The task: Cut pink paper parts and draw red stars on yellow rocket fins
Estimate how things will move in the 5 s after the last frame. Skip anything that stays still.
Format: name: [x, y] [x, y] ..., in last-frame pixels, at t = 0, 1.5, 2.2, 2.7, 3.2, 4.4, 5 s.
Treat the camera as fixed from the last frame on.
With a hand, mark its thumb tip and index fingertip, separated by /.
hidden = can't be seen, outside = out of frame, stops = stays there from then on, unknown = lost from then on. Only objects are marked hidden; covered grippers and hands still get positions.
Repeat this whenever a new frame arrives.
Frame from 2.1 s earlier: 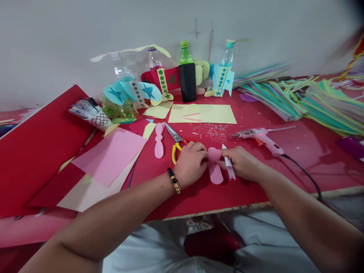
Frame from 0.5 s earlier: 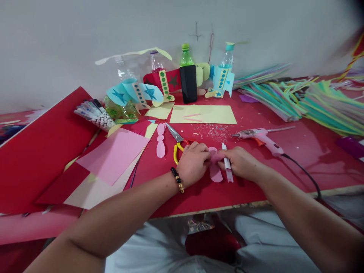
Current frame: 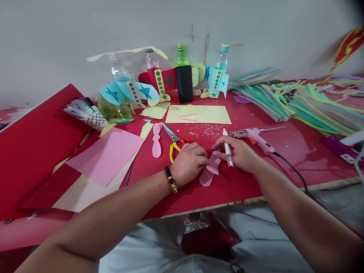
folded pink paper fin cutout: [210, 168] [216, 162] stops
white marker pen with pink cap: [227, 149] [267, 169] [257, 175] [256, 175] [254, 175] [256, 173] [253, 177]
left hand: [210, 162]/[209, 166] [221, 197]/[226, 179] [219, 205]/[225, 181] [223, 215]/[227, 182] stops
right hand: [216, 155]/[216, 150] [259, 161]/[245, 160] [233, 173]/[232, 174] [232, 173]/[233, 175] [231, 171]/[231, 175] [233, 172]/[234, 177] [230, 175]/[229, 177]

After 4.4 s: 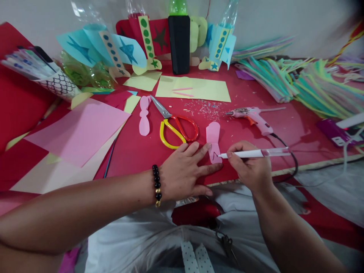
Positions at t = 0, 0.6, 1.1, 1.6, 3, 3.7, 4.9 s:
white marker pen with pink cap: [254, 153] [250, 157] [255, 151] [256, 153] [249, 158] [257, 156] [253, 155]
right hand: [229, 152]/[230, 157] [225, 155]/[225, 157] [230, 151]/[231, 155] [230, 151]/[231, 156] [223, 157]/[222, 158] [230, 155]/[232, 160] [228, 153]/[227, 156]

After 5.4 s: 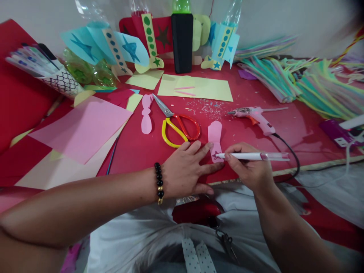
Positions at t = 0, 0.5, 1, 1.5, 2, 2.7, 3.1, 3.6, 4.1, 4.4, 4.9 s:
white marker pen with pink cap: [253, 156] [255, 156] [255, 156] [261, 155] [260, 156] [261, 155] [263, 154] [260, 153] [256, 155] stops
right hand: [227, 155]/[227, 157] [229, 155]/[228, 157] [229, 157]/[228, 160] [233, 154]/[232, 158] [233, 155]/[233, 159] [233, 155]/[233, 158] [235, 153]/[235, 158] [232, 151]/[232, 156] stops

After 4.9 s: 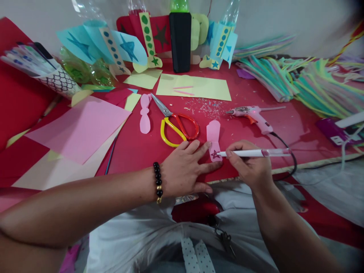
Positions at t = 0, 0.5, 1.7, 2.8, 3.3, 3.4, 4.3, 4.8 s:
white marker pen with pink cap: [254, 153] [253, 152] [255, 151] [250, 154] [252, 154] [253, 154] [251, 143] [242, 140]
right hand: [229, 152]/[228, 156] [229, 151]/[229, 155] [230, 149]/[230, 154] [227, 152]/[227, 156] [228, 153]/[228, 157] [229, 153]/[229, 157] [235, 137]/[234, 126] [226, 137]/[231, 126]

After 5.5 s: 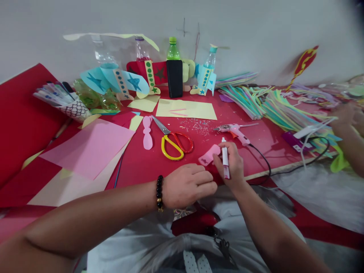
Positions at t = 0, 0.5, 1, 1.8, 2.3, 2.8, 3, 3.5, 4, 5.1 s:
white marker pen with pink cap: [225, 159] [225, 154] [222, 155] [230, 171] [226, 176] [227, 175] [229, 178] [221, 176] [238, 161] [233, 166]
left hand: [209, 188]/[211, 186] [206, 189]/[205, 188] [206, 190]/[207, 187] [208, 189]/[210, 169] [207, 189]/[212, 167] [206, 188]/[210, 169] [206, 189]/[209, 169] [206, 193]/[209, 172] stops
right hand: [216, 154]/[219, 147] [217, 153]/[216, 146] [214, 156]/[215, 147] [215, 164]/[222, 160] [215, 168]/[219, 165] [217, 170]/[222, 165] [218, 171]/[221, 167] [215, 171]/[214, 167] [221, 159]/[217, 160] [216, 165]/[216, 168]

